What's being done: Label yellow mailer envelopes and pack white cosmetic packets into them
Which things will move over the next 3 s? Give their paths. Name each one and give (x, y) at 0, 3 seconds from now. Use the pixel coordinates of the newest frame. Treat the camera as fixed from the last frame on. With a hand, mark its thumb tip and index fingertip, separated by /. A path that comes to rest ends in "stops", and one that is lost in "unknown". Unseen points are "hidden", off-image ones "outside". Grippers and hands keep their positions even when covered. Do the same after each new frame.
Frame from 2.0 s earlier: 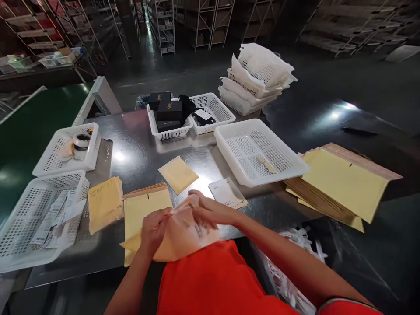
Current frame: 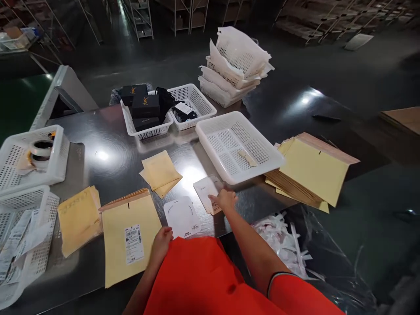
white cosmetic packets: (209, 194) (186, 216)
left hand: (171, 229)/(171, 231) (173, 216)/(171, 216)
right hand: (210, 196)/(219, 192) (195, 214)/(199, 215)

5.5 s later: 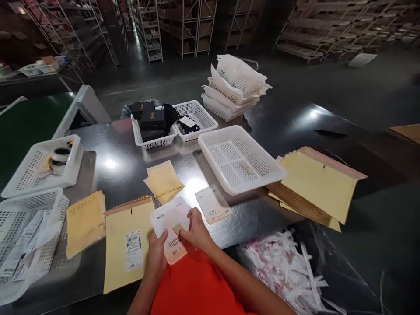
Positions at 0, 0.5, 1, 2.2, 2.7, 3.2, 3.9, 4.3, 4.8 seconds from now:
small yellow envelope: (85, 222) (85, 222) (85, 222) (84, 217) (84, 216) (86, 214) (131, 227) (129, 227) (124, 235)
white cosmetic packets: (172, 227) (167, 220) (180, 218) (194, 220) (188, 224) (188, 225) (174, 225) (176, 226) (169, 227)
left hand: (169, 227)/(165, 221) (170, 231)/(171, 233) unknown
right hand: (184, 230)/(186, 218) (176, 234)/(179, 228) (188, 230)/(190, 224) (197, 237)/(202, 231) (192, 240)/(197, 233) (193, 241)/(197, 234) (177, 244)/(184, 235) (180, 247)/(187, 236) (174, 247)/(179, 235)

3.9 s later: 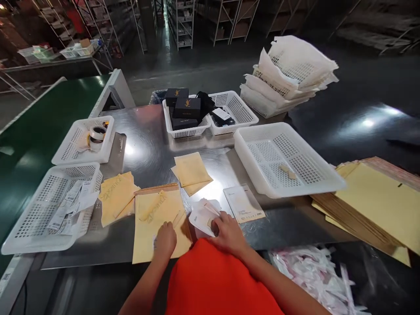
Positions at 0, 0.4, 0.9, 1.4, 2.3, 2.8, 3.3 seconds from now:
small yellow envelope: (159, 211) (159, 210) (153, 216) (156, 219) (162, 226) (177, 239) (189, 232)
white cosmetic packets: (205, 217) (207, 219) (199, 218) (184, 224) hidden hidden hidden
left hand: (171, 230)/(172, 229) (153, 220)/(154, 224) (173, 222)/(171, 227) unknown
right hand: (208, 237)/(216, 229) (210, 240)/(218, 230) (205, 239)/(210, 228) (193, 234)/(194, 228) (193, 236)/(181, 209) (202, 228)/(194, 197) (205, 217)/(206, 225)

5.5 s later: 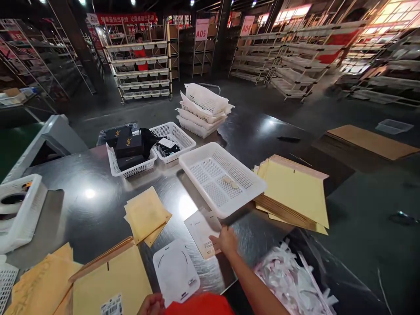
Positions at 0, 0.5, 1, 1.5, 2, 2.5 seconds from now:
white cosmetic packets: (204, 233) (206, 234) (190, 246) (168, 261) (161, 280) (153, 304)

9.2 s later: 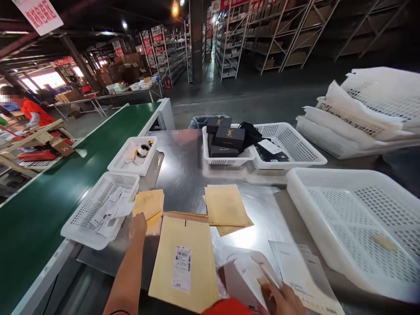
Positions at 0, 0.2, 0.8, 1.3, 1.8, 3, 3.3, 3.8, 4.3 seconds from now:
small yellow envelope: (148, 206) (147, 213) (177, 250) (178, 252) (178, 258) (218, 287) (226, 301) (230, 286) (224, 242)
small yellow envelope: hidden hidden (157, 235) (153, 248) stops
white cosmetic packets: (256, 280) (246, 278) (217, 272) (206, 277) hidden hidden hidden hidden hidden
left hand: (146, 216)/(144, 219) (148, 219)/(148, 221) (188, 277)/(194, 274) (191, 268)/(195, 271) (201, 269)/(206, 272) (222, 269)/(219, 273) (245, 295)/(248, 300) (209, 269)/(212, 269) (186, 227)/(186, 221)

